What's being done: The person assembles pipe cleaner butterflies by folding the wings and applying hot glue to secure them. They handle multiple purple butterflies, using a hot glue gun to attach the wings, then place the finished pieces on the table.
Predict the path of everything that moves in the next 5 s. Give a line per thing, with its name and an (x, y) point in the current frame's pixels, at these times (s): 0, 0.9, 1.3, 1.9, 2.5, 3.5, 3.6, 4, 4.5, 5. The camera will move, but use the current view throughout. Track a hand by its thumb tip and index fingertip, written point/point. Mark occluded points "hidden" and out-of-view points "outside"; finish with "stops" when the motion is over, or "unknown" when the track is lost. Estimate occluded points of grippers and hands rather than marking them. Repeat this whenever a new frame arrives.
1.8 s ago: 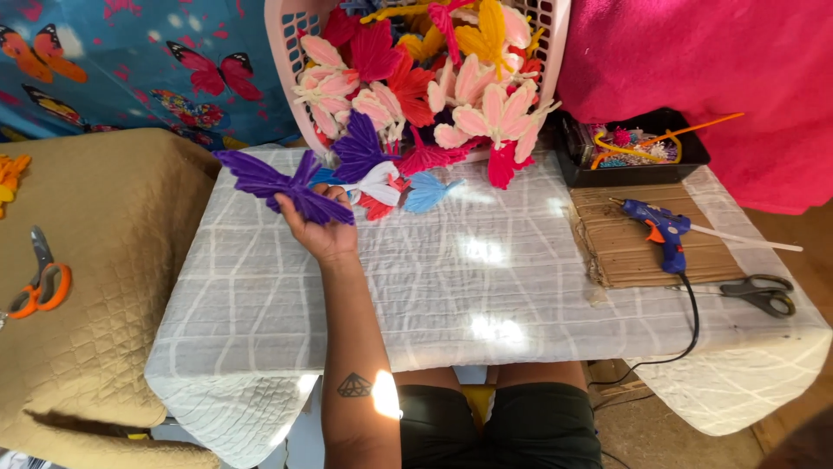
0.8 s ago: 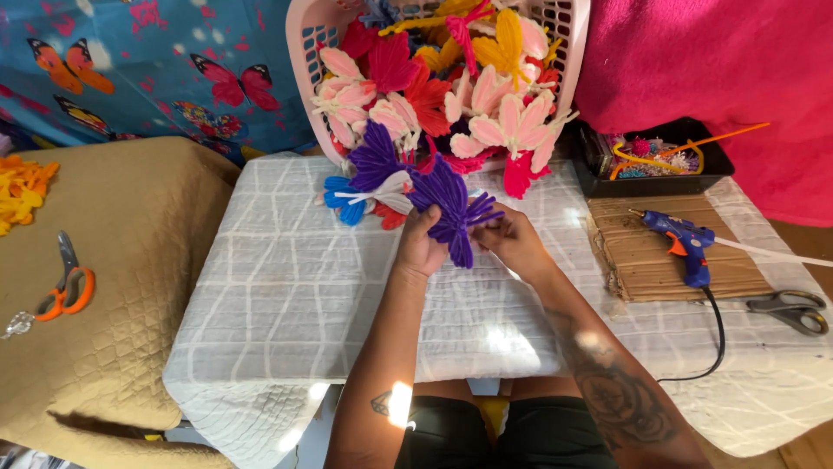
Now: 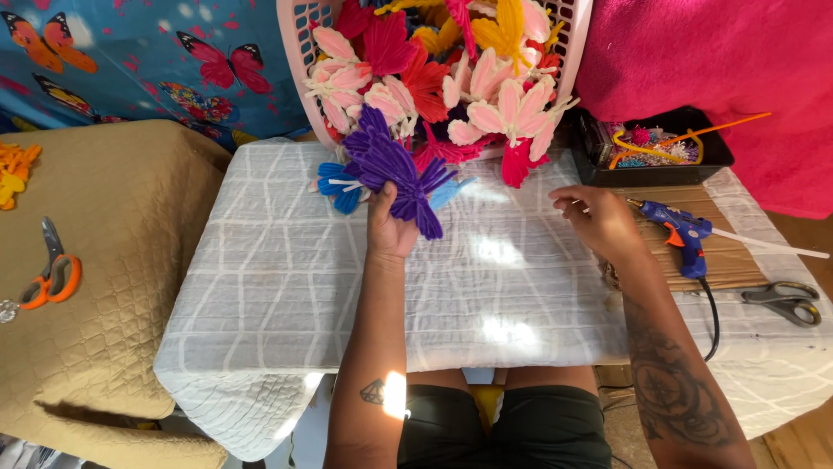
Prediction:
purple pipe cleaner butterfly: (410, 193) (414, 195) (416, 195) (446, 212) (441, 176) (500, 210) stops
left hand: (392, 181)/(391, 162) (394, 186)/(393, 158) (398, 188)/(398, 160) (435, 198)/(438, 182) (430, 168)/(430, 162) (496, 214)/(489, 208) (499, 216)/(493, 210) (501, 215)/(496, 210) stops
right hand: (567, 204)/(553, 194) (700, 109)/(731, 136) (710, 136)/(686, 119) (587, 203)/(561, 156) (612, 268)/(596, 272) (506, 211)/(514, 213) (508, 211)/(514, 215) (506, 214)/(514, 216) (500, 218)/(508, 212) (501, 221)/(504, 208)

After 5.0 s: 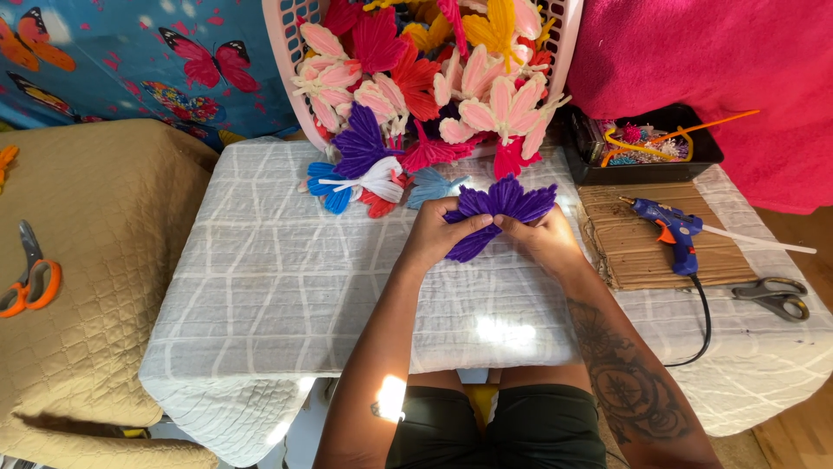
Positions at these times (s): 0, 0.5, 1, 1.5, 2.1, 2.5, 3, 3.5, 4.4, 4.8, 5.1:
purple pipe cleaner butterfly: (493, 212) (494, 210) (494, 214) (493, 217) (496, 215) (492, 214) (485, 205) (492, 215) (474, 212) (481, 219) (483, 211)
left hand: (496, 218)/(488, 214) (490, 212)/(484, 208) (494, 221)/(487, 216) (491, 221)/(485, 223) (495, 219)/(488, 219) (490, 212)/(479, 222) (475, 196)/(468, 204) (488, 211)/(486, 203) (463, 189)/(453, 183) (463, 189)/(456, 189) (463, 194)/(454, 192)
right hand: (491, 222)/(494, 208) (504, 214)/(512, 221) (492, 222)/(500, 216) (482, 228)/(489, 217) (485, 219)/(494, 215) (483, 227)/(497, 221) (499, 212)/(507, 198) (503, 205)/(511, 199) unknown

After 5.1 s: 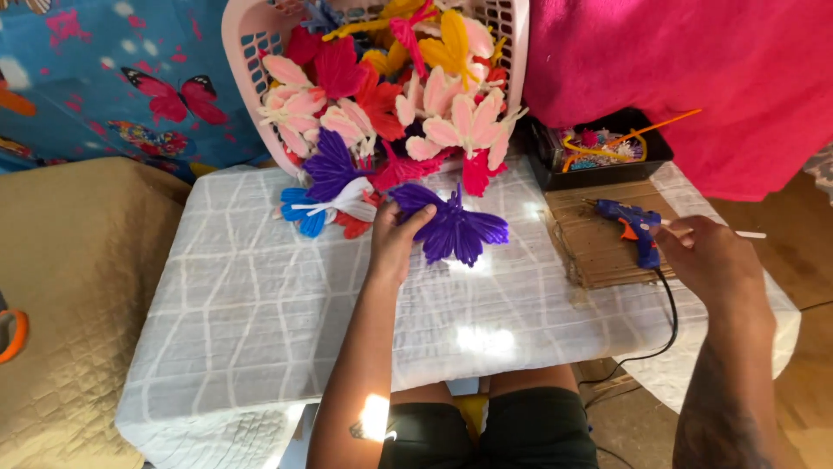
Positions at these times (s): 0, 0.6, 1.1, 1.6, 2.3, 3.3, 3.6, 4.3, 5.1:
purple pipe cleaner butterfly: (453, 221) (459, 228) (456, 234) (456, 235) (459, 239) (460, 236) stops
blue hot glue gun: (636, 225) (626, 220) (587, 210) (534, 225) (525, 223) (521, 224) stops
left hand: (432, 207)/(424, 205) (437, 212)/(435, 209) (440, 211)/(440, 212) (447, 207)/(441, 216) (452, 215)/(446, 218) (450, 216)/(446, 219) (448, 215)/(443, 216) (444, 212)/(439, 213) (442, 211)/(437, 212)
right hand: (649, 232)/(664, 237) (637, 255)/(647, 237) (576, 236)/(581, 242) (546, 227)/(521, 242) (537, 223)/(515, 252) (532, 224)/(513, 259) (531, 225)/(515, 262) stops

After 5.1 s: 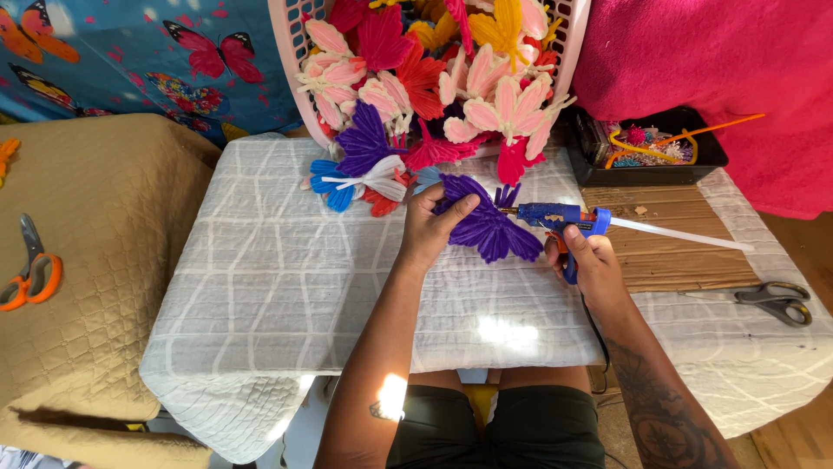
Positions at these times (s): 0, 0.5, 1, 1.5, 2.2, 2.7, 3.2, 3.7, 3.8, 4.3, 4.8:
purple pipe cleaner butterfly: (492, 220) (492, 220) (491, 220) (487, 212) (466, 196) (486, 201) (504, 193) (509, 199) (509, 199) (511, 203) (513, 206)
blue hot glue gun: (562, 223) (562, 224) (566, 226) (650, 222) (666, 227) stops
left hand: (479, 196)/(474, 197) (478, 196)/(473, 197) (479, 196)/(474, 198) (470, 193)/(459, 205) (440, 178)/(434, 187) (455, 180)/(449, 179) (481, 193)/(478, 180) (494, 201)/(500, 189) (493, 203)/(501, 190) (494, 206)/(505, 194) (491, 207)/(509, 195)
right hand: (569, 223)/(547, 262) (568, 225)/(549, 264) (569, 223)/(554, 263) (664, 243)/(618, 230) (648, 240)/(686, 239) (546, 235)/(556, 199) (521, 199)/(531, 187) (521, 205)/(527, 194) (520, 206)/(525, 194) stops

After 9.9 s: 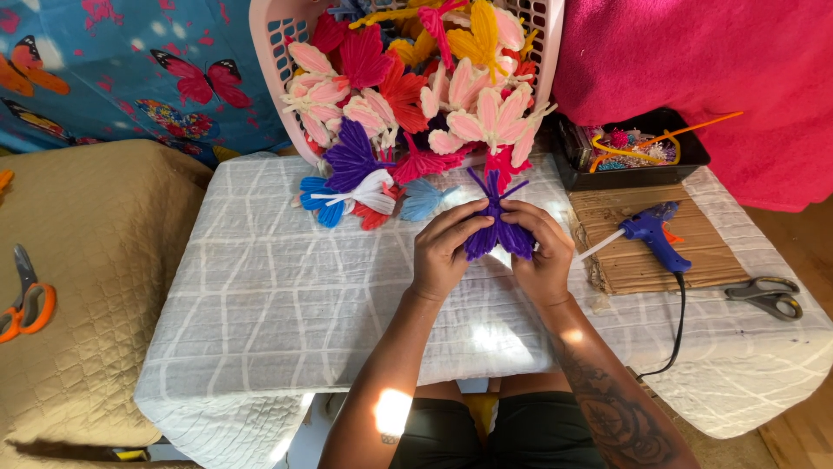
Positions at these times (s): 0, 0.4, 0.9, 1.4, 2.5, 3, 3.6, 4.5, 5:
purple pipe cleaner butterfly: (496, 224) (496, 223) (496, 224) (497, 224) (498, 224) (498, 224) (497, 224) (490, 202) (485, 210)
left hand: (480, 222)/(495, 217) (481, 222)/(497, 217) (480, 222)/(495, 217) (481, 224)/(496, 218) (481, 223)/(495, 219) (480, 223)/(496, 219) (478, 223)/(495, 219) (470, 200)/(487, 194) (464, 207)/(482, 201)
right hand: (506, 219)/(501, 219) (505, 219)/(500, 218) (506, 219)/(501, 218) (506, 220)/(501, 219) (506, 220)/(501, 219) (507, 220)/(501, 219) (507, 221)/(501, 220) (500, 197)/(495, 195) (495, 206)/(490, 202)

